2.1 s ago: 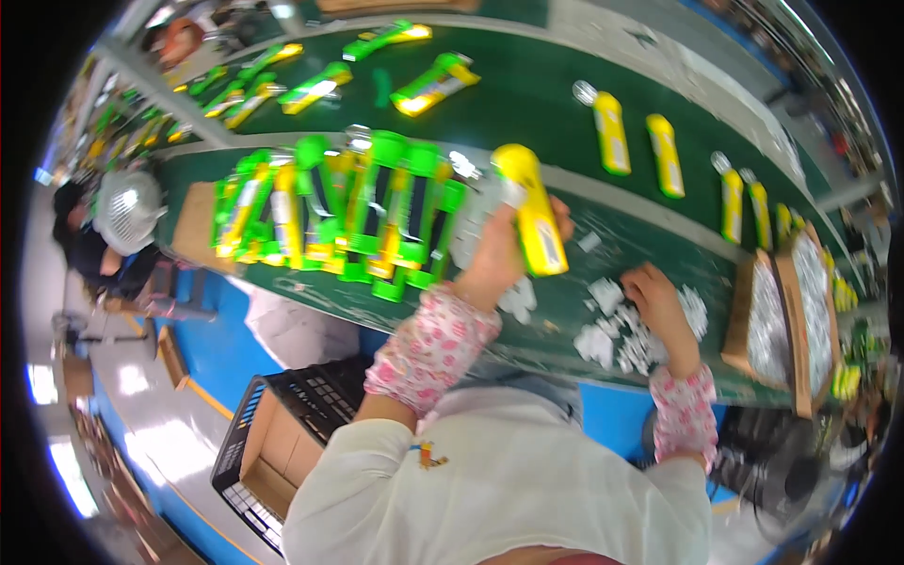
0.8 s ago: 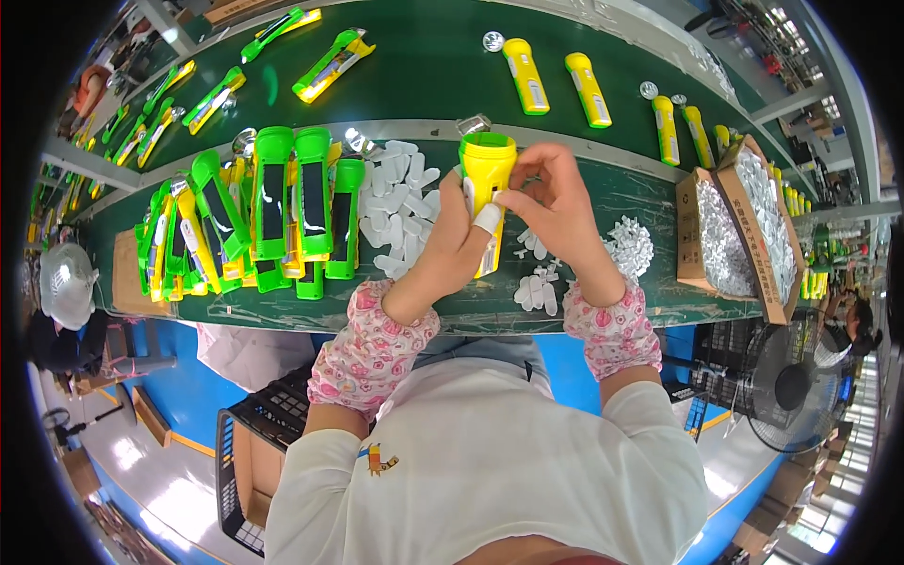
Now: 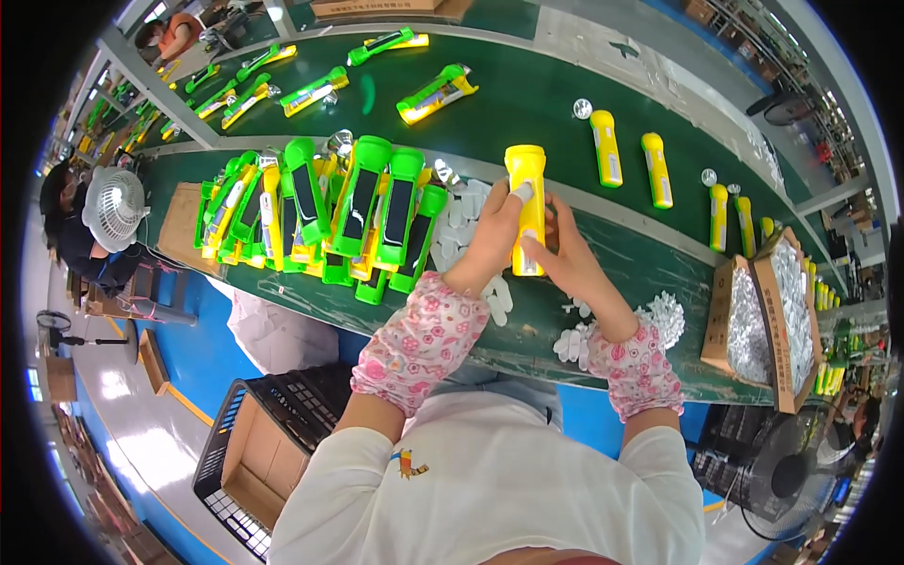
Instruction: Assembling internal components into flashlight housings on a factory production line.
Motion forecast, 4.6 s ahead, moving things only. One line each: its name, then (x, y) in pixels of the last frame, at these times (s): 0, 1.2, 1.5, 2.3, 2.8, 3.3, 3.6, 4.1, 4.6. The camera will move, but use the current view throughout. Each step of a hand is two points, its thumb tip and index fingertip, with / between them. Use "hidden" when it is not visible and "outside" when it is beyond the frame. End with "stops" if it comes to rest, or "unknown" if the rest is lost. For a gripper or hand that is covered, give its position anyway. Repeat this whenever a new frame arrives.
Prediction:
yellow and green flashlight: (527, 209) (586, 123) (587, 146) (612, 157) stops
yellow and green flashlight: (436, 93) (543, 145) (520, 220) (474, 225) (490, 221) (549, 246) (554, 266) (539, 246) (525, 232)
white oval plastic cover: hidden hidden hidden hidden (559, 215) (560, 243) (566, 262) (525, 241) hidden
left hand: (526, 187)/(533, 184) (550, 149)/(525, 119) (529, 229)/(533, 229) (444, 208)/(487, 204) (446, 199)/(497, 193) (522, 232)/(548, 207) (539, 247)/(558, 221) (519, 226)/(538, 222) (517, 220)/(526, 208)
right hand: (524, 240)/(546, 192) (590, 125)/(571, 116) (555, 147)/(543, 162) (513, 258)/(515, 238) (561, 223)/(565, 217) (572, 240)/(568, 228) (574, 255)/(575, 230) (552, 285)/(575, 236) (552, 269)/(558, 228)

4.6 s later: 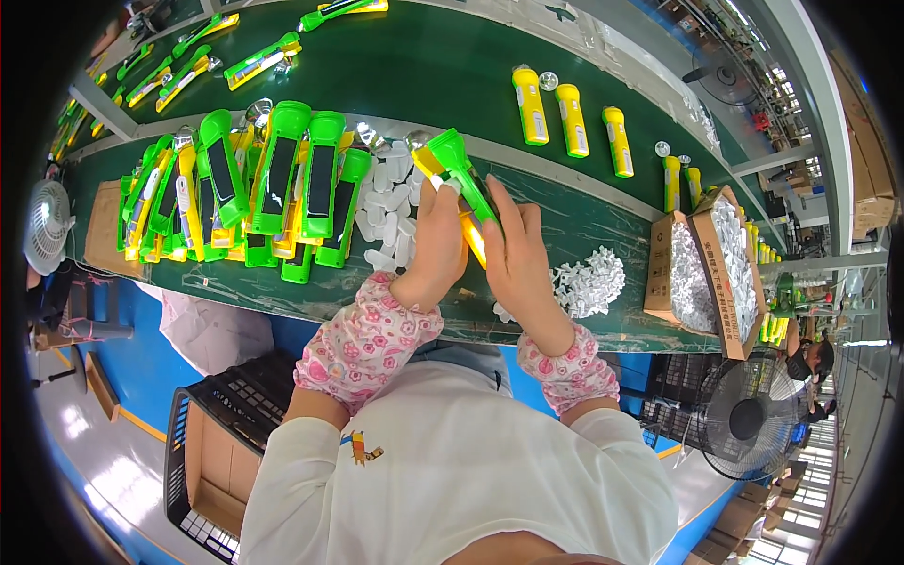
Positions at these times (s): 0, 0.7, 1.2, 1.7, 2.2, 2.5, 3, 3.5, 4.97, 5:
yellow and green flashlight: (460, 191) (467, 193) (454, 192) (475, 212) (476, 221) (477, 202) (425, 196) (497, 90) (522, 100) (522, 100)
yellow and green flashlight: (222, 167) (222, 167) (222, 167) (222, 167) (222, 167) (222, 167) (222, 167) (221, 164) (428, 187) (430, 189)
small white switch button: hidden hidden hidden (533, 227) (487, 216) hidden hidden hidden hidden hidden
left hand: (451, 179)/(460, 167) (442, 180)/(464, 184) (433, 162)/(457, 175) (461, 192)/(475, 190) (478, 235)/(469, 194) (479, 230)/(462, 188) (430, 183)/(427, 161) (246, 197)/(210, 190) (408, 174)/(445, 176) (410, 179)/(444, 181)
right hand: (491, 227)/(495, 185) (465, 255)/(470, 211) (533, 268)/(529, 252) (536, 225)/(534, 222) (491, 221)/(502, 201) (489, 213)/(513, 164) (427, 245)/(444, 173) (487, 107)/(500, 94) (491, 221)/(488, 211) (496, 216)/(491, 206)

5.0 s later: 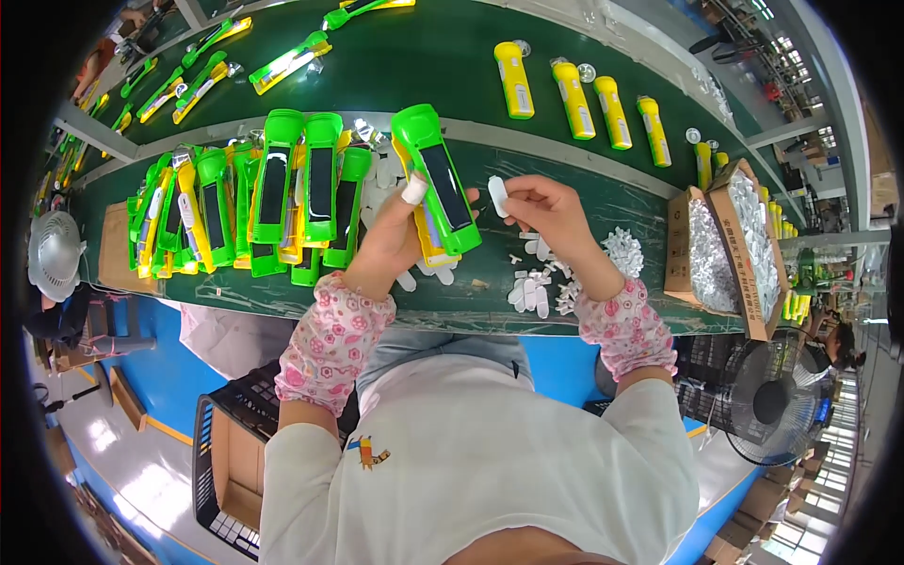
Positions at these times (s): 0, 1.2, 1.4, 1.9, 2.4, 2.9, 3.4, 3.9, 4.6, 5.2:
yellow and green flashlight: (436, 181) (476, 182) (471, 171) (454, 170) (451, 158) (380, 151) (382, 164) (392, 168) (429, 168) (450, 192)
white oval plastic cover: (499, 196) (464, 182) hidden hidden hidden hidden hidden hidden hidden hidden
left hand: (414, 173)/(451, 172) (449, 168)/(471, 159) (449, 152)/(463, 147) (424, 148)/(451, 141) (444, 140)/(462, 138) (378, 123)/(403, 134) (369, 135)/(394, 149) (381, 141)/(412, 153) (399, 143)/(437, 144) (429, 168)/(454, 163)
right hand: (508, 205)/(502, 194) (489, 217)/(518, 143) (508, 192)/(509, 165) (485, 209)/(481, 167) (484, 204)/(473, 163) (492, 216)/(477, 204) (500, 150)/(492, 146) (516, 123)/(507, 118) (549, 241)/(553, 222) (535, 262)/(532, 249)

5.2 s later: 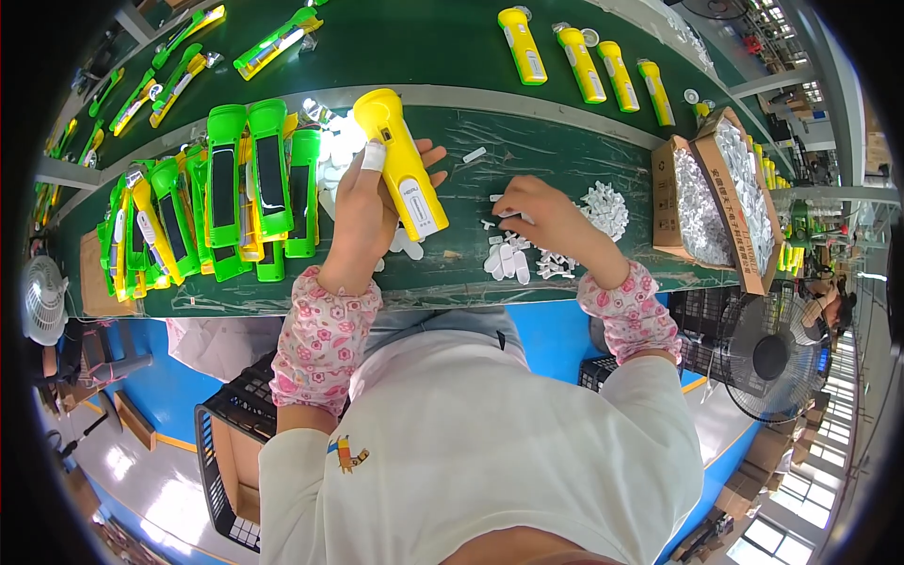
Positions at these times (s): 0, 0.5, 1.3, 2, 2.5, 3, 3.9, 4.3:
yellow and green flashlight: (401, 164) (423, 179) (435, 175) (425, 146) (431, 147) (446, 158) (454, 156) (439, 160)
small white switch button: hidden (488, 196) (446, 152) hidden hidden hidden hidden hidden
left hand: (375, 141)/(404, 131) (411, 169)/(425, 141) (442, 172)/(436, 147) (427, 113)/(422, 120) (412, 121)/(431, 92) (420, 127)/(450, 115) (425, 137)/(440, 119) (426, 145)/(432, 129)
right hand: (507, 225)/(502, 212) (490, 201)/(483, 188) (453, 157)/(458, 142) (422, 229)/(451, 131) (447, 217)/(454, 152) (476, 189)/(503, 124) (488, 156)/(475, 133) (476, 163)/(468, 138)

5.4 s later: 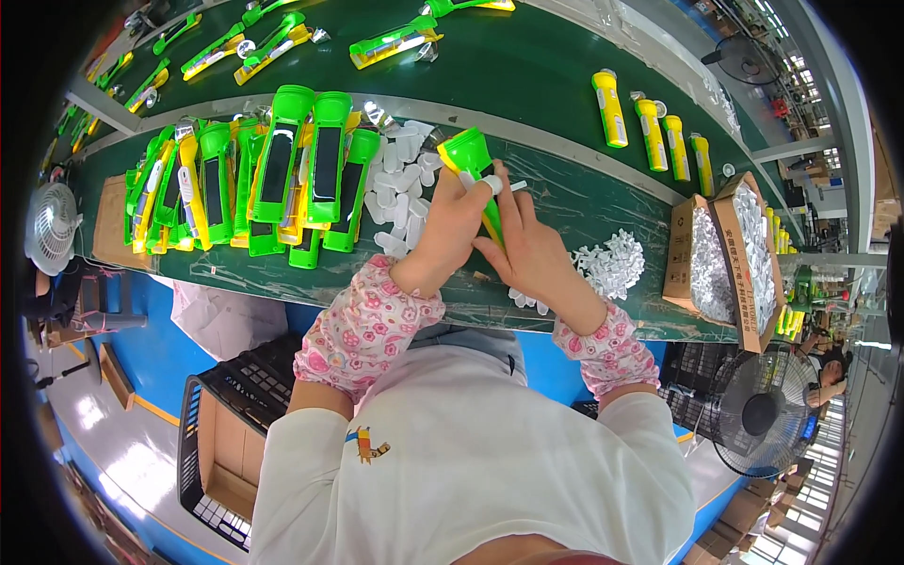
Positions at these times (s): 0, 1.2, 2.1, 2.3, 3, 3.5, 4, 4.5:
yellow and green flashlight: (477, 184) (561, 81) (606, 99) stops
yellow and green flashlight: (395, 42) (389, 44) (454, 183) (462, 227) (423, 171) (444, 168) (480, 170) (477, 171)
left hand: (487, 178)/(487, 158) (376, 62)/(372, 42) (474, 189)/(467, 170) (458, 228)/(462, 210) (398, 147)/(444, 152) (414, 143)/(458, 153) (449, 143)/(490, 133) (447, 155)/(469, 140)
right hand: (479, 238)/(501, 172) (539, 96)/(571, 97) (534, 162)/(535, 150) (515, 197)/(508, 178) (457, 212)/(460, 196) (450, 222)/(455, 215) (488, 165)/(498, 144) (494, 195)/(519, 129)

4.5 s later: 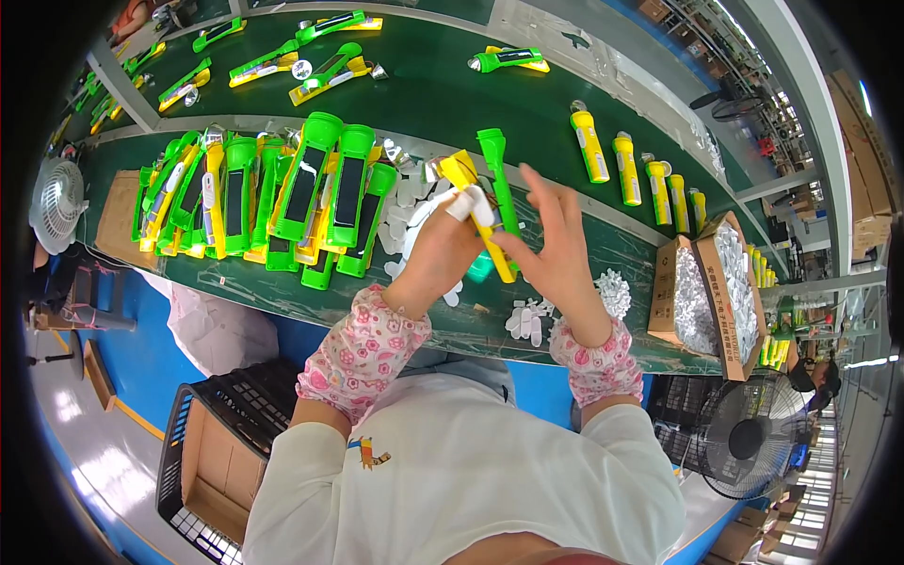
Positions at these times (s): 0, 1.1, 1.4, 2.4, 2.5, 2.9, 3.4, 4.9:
yellow and green flashlight: (487, 209) (475, 204) (462, 221) (459, 199) (467, 202) (472, 220) (508, 242) (519, 150)
small white switch button: hidden hidden hidden hidden hidden (523, 269) (523, 225) hidden
left hand: (462, 194)/(480, 181) (461, 165)/(467, 161) (457, 202)/(470, 208) (441, 178)/(468, 173) (453, 185)/(471, 178) (464, 202)/(477, 192) (502, 229)/(502, 214) (528, 128)/(528, 131)
right hand: (501, 232)/(527, 174) (487, 260)/(486, 217) (483, 285)/(476, 245) (514, 291)/(509, 278) (513, 299)/(512, 284) (523, 275)/(524, 266) (522, 231)/(537, 221) (560, 129)/(570, 128)

